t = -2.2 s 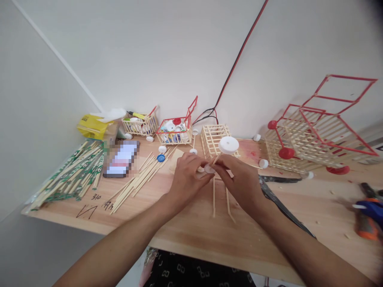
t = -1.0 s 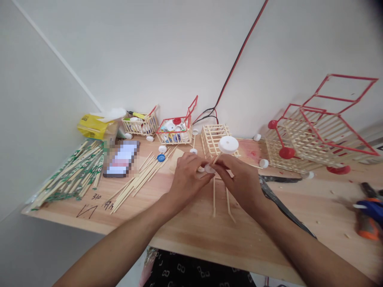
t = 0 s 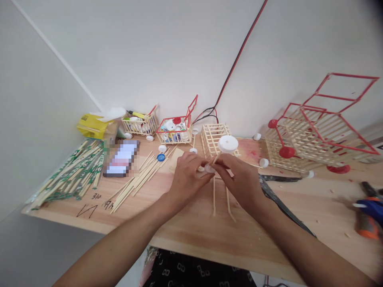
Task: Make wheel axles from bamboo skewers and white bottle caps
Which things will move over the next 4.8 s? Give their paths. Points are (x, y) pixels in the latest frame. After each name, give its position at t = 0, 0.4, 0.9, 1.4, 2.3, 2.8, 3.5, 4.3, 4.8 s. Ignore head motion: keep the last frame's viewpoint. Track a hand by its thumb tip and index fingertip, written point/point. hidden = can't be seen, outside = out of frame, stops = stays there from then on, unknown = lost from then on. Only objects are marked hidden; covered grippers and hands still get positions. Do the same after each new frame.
bamboo skewer axle with white bottle caps: (218, 156) (219, 156) (218, 156) (218, 156) (219, 157) (219, 157) (220, 156) (236, 144) (234, 149)
left hand: (216, 173)/(210, 168) (215, 173)/(209, 168) (215, 173)/(210, 167) (215, 173)/(210, 167) (215, 172)/(210, 167) (215, 172)/(210, 167) (215, 173)/(210, 167) (218, 162)/(218, 156) (216, 164)/(216, 156)
right hand: (215, 165)/(213, 168) (215, 165)/(214, 168) (215, 165)/(214, 169) (215, 165)/(214, 168) (215, 165)/(214, 168) (215, 165)/(214, 168) (215, 164)/(215, 168) (224, 154)/(224, 157) (222, 157)/(222, 159)

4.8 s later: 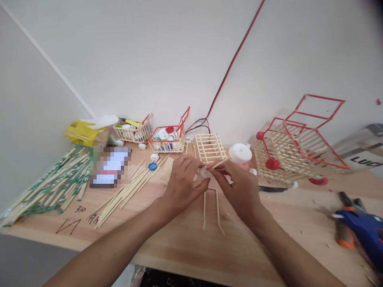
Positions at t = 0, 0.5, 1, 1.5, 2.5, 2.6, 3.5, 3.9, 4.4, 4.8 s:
bamboo skewer axle with white bottle caps: (223, 162) (221, 164) (225, 162) (230, 158) (228, 153) (226, 153) (226, 154) (227, 154) (228, 152) (224, 151)
left hand: (206, 176)/(206, 168) (203, 177)/(204, 170) (205, 175)/(202, 166) (208, 176)/(203, 164) (202, 169)/(199, 158) (201, 169)/(198, 158) (198, 165)/(200, 159) stops
right hand: (212, 170)/(212, 171) (209, 169)/(209, 173) (210, 169)/(209, 168) (213, 166)/(211, 166) (209, 160)/(208, 160) stops

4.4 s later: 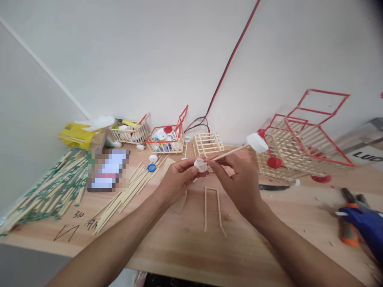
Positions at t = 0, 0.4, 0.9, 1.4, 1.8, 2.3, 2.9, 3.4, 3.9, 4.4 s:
bamboo skewer axle with white bottle caps: (229, 153) (225, 152) (223, 150) (223, 149) (219, 152) (220, 151) (221, 152) (215, 149) (218, 145) (226, 147)
left hand: (200, 168)/(203, 159) (199, 166)/(201, 161) (200, 168)/(203, 163) (209, 177)/(202, 159) (205, 175)/(205, 163) (207, 176)/(207, 164) (211, 178)/(209, 169) (206, 170)/(209, 175) (205, 173)/(207, 167) (210, 183)/(209, 166)
right hand: (210, 162)/(207, 162) (209, 162)/(207, 163) (209, 161)/(208, 164) (209, 160)/(211, 164) (206, 163)/(208, 167) (209, 162)/(209, 166) (210, 162)/(212, 168) (206, 160)/(211, 173) (209, 159)/(214, 172) (213, 163)/(222, 176)

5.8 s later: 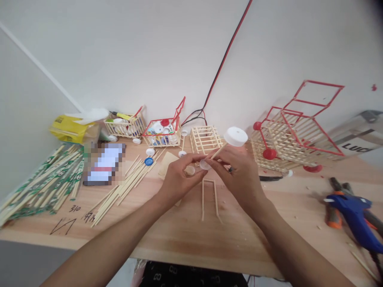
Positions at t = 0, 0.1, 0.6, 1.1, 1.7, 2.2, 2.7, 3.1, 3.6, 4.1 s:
bamboo skewer axle with white bottle caps: (221, 150) (221, 149) (219, 150) (216, 155) (211, 167) (200, 175) stops
left hand: (206, 171)/(207, 158) (206, 171)/(206, 159) (206, 172)/(205, 163) (210, 178)/(207, 170) (203, 187)/(204, 177) (190, 193)/(195, 181) (191, 195)/(195, 183) (190, 193)/(195, 181) (193, 195)/(195, 186) (194, 194)/(193, 187)
right hand: (209, 161)/(210, 166) (208, 161)/(211, 167) (210, 158)/(210, 161) (211, 163)/(215, 170) (206, 174)/(208, 181) (195, 184)/(195, 186) stops

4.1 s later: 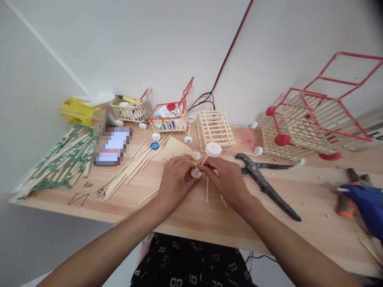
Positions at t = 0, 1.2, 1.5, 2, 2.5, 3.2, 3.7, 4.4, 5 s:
bamboo skewer axle with white bottle caps: (205, 159) (204, 162) (205, 161) (211, 150) (221, 147) (237, 151) (241, 150) (238, 155) (243, 155)
left hand: (199, 177)/(198, 171) (197, 178)/(198, 171) (197, 176)/(198, 168) (201, 169)/(200, 163) (201, 167)/(203, 153) (205, 163)/(204, 143) (223, 167)/(213, 136) (226, 159)/(228, 144) (197, 161)/(202, 151)
right hand: (200, 167)/(201, 171) (199, 169)/(200, 172) (200, 168)/(198, 168) (205, 159)/(207, 165) (209, 157)/(205, 157) (216, 156)/(210, 156) (236, 146)/(228, 147) (234, 153)/(232, 150) (239, 152)/(236, 150)

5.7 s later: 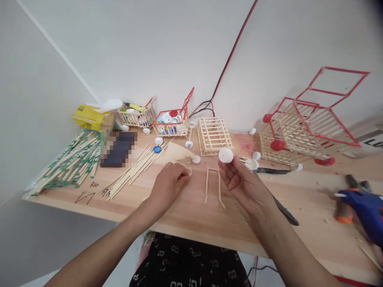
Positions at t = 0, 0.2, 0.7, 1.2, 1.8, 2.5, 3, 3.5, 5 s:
beige paper scrap: (177, 155) (179, 155) (180, 156) (183, 157) (184, 156) (180, 158) (176, 158) (178, 163) (185, 183)
left hand: (188, 176)/(188, 181) (195, 177)/(197, 181) (194, 176)/(197, 181) (194, 179)/(195, 185) (195, 176)/(197, 181) (193, 173)/(197, 178) (191, 178)/(192, 184) (191, 182)/(197, 179) (190, 170)/(191, 172)

